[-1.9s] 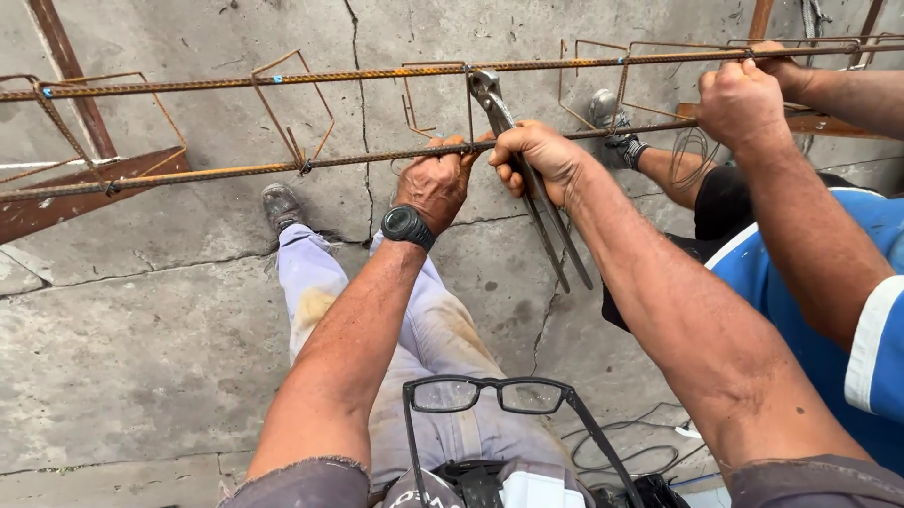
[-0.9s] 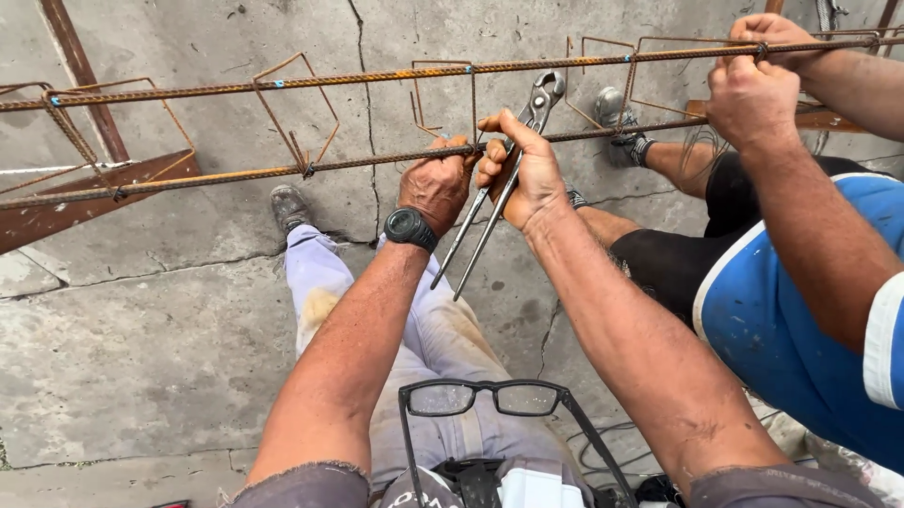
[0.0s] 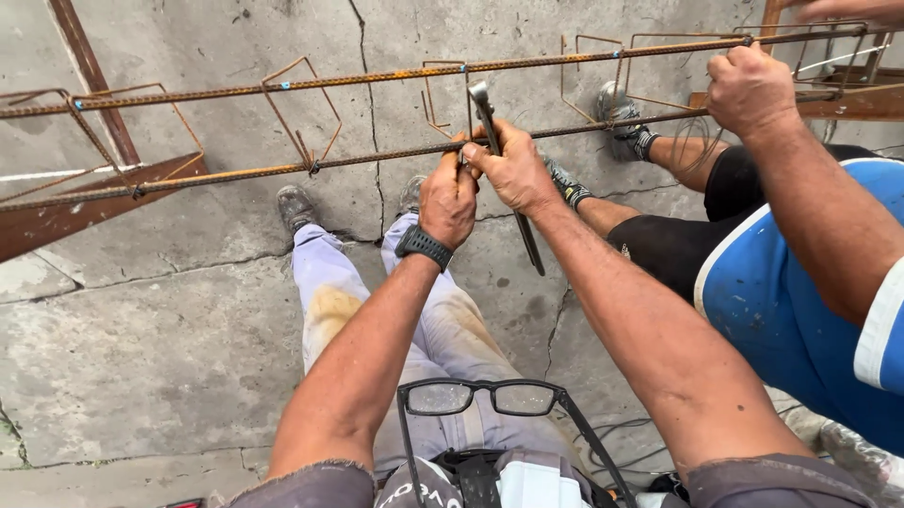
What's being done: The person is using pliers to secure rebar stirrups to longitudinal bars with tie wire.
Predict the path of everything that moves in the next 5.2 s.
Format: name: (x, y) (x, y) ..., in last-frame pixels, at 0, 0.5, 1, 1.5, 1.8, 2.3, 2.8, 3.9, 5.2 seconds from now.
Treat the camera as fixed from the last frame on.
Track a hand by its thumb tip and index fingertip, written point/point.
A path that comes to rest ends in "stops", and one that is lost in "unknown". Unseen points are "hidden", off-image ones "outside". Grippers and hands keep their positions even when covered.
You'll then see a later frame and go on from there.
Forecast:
long steel pliers: (504, 169) (494, 171) (481, 153) (484, 148) (498, 152) (554, 247) (494, 271) (484, 255) (482, 258)
thin tie wire piece: (463, 158) (460, 172) (458, 227) (437, 249) (453, 208) (453, 260) (446, 257) (437, 263) (498, 276)
left hand: (464, 157)/(470, 161) (475, 186)/(451, 154) (459, 178)/(445, 164) (460, 173)/(462, 174) (472, 186)/(474, 168) (469, 176)/(471, 161) (458, 176)/(457, 162) (456, 178)/(460, 163) (519, 204)/(499, 233)
right hand: (462, 146)/(465, 138) (455, 143)/(462, 134) (456, 155)/(463, 153) (454, 149)/(464, 146) (462, 150)/(471, 144) (537, 266)/(536, 285) (499, 287)/(485, 263) (486, 269)/(471, 246) (466, 334)/(475, 324)

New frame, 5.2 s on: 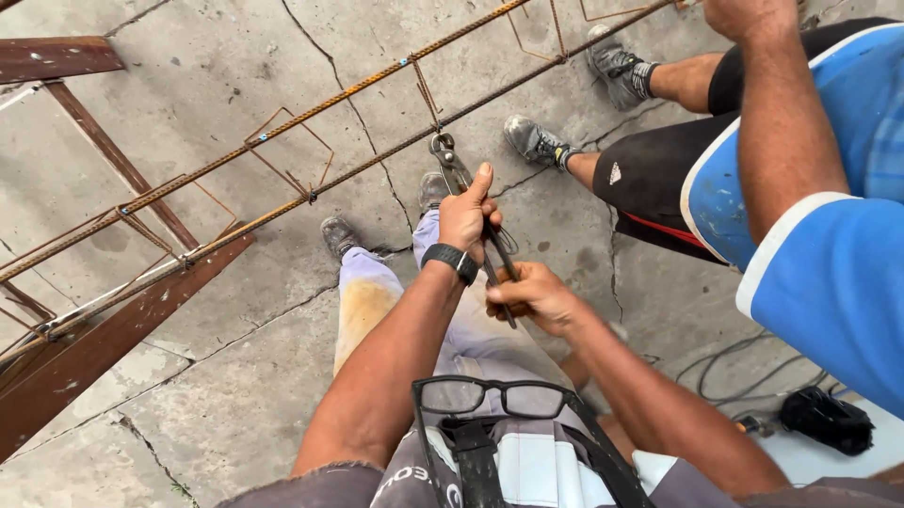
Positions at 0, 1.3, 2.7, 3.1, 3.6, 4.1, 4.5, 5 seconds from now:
long steel pliers: (477, 223) (486, 206) (474, 218) (477, 230) (469, 214) (475, 231) (491, 258) (471, 262)
thin tie wire piece: (497, 234) (480, 174) hidden (491, 263) (469, 191) (485, 260) (416, 312) (327, 380)
left hand: (492, 163)/(485, 196) (442, 102)/(441, 123) (521, 200)/(491, 218) (509, 218)/(490, 231) (518, 212)/(473, 214) (492, 219)/(493, 228) (467, 246)/(462, 272) (334, 375)/(358, 393)
right hand: (486, 294)/(494, 284) (502, 271)/(507, 267) (498, 283)/(499, 283) (486, 301)/(488, 300) (470, 287)/(481, 291) (478, 294)/(486, 294) (506, 292)/(500, 270) (514, 311)/(494, 273)

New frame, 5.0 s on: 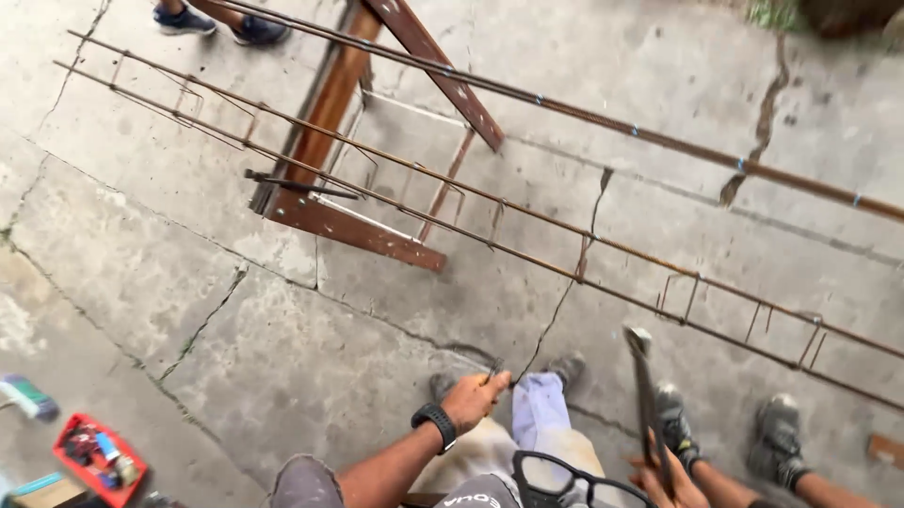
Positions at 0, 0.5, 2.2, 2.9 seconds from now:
long steel pliers: (648, 409) (608, 394) (103, 250) outside
thin tie wire piece: (494, 371) (334, 396) (67, 286) outside
left hand: (508, 372)/(495, 401) (351, 406)/(344, 425) unknown
right hand: (651, 471)/(655, 434) (581, 380)/(583, 393) (71, 262)/(85, 262) outside

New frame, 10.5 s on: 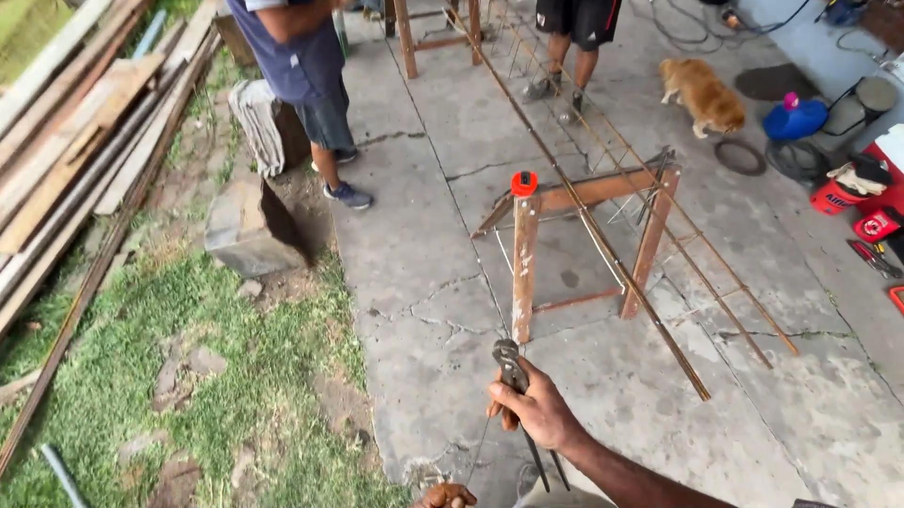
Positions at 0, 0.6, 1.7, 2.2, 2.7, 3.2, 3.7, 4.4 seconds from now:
long steel pliers: (527, 406) (505, 390) (470, 211) (472, 177) (456, 166) (491, 146) (538, 136) (618, 119)
thin tie wire piece: (477, 452) (465, 425) (436, 219) (393, 134) (370, 122) (427, 90) (457, 90) (498, 67)
left hand: (469, 493)/(478, 498) (447, 473)/(457, 478) (421, 253)/(425, 263) (373, 144)/(372, 160) (359, 132)/(364, 156) (412, 95)/(417, 109) (438, 92)/(440, 101) (482, 64)/(471, 77)
right hand: (492, 387)/(496, 386) (481, 365)/(488, 365) (450, 174)/(455, 179) (452, 140)/(453, 154) (442, 128)/(441, 139) (489, 106)/(484, 115) (538, 97)/(536, 98) (630, 72)/(622, 82)

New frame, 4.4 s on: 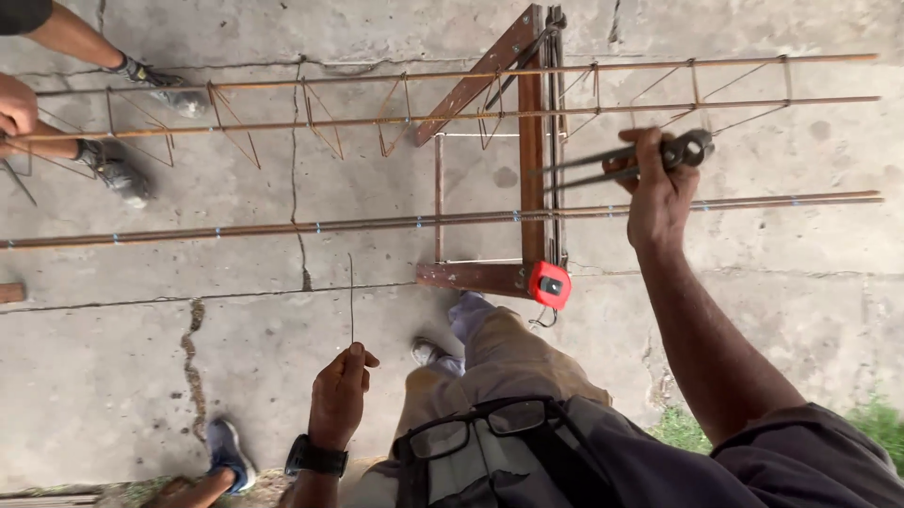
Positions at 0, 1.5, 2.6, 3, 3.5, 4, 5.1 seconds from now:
long steel pliers: (636, 159) (514, 121) stops
thin tie wire piece: (352, 303) (309, 122) (296, 129) (303, 120) (309, 115) (313, 129) (315, 133)
left hand: (354, 346)/(377, 371) (282, 146)/(290, 140) (295, 160)/(305, 160) (307, 130)/(305, 116) (314, 130)/(321, 132) (323, 136)/(320, 135) (316, 122)/(312, 130)
right hand: (653, 129)/(623, 139) (347, 116)/(350, 112) (293, 99)/(301, 116) (302, 108)/(312, 118) (310, 89)/(308, 93) (311, 127)/(311, 131) (327, 126)/(333, 144)

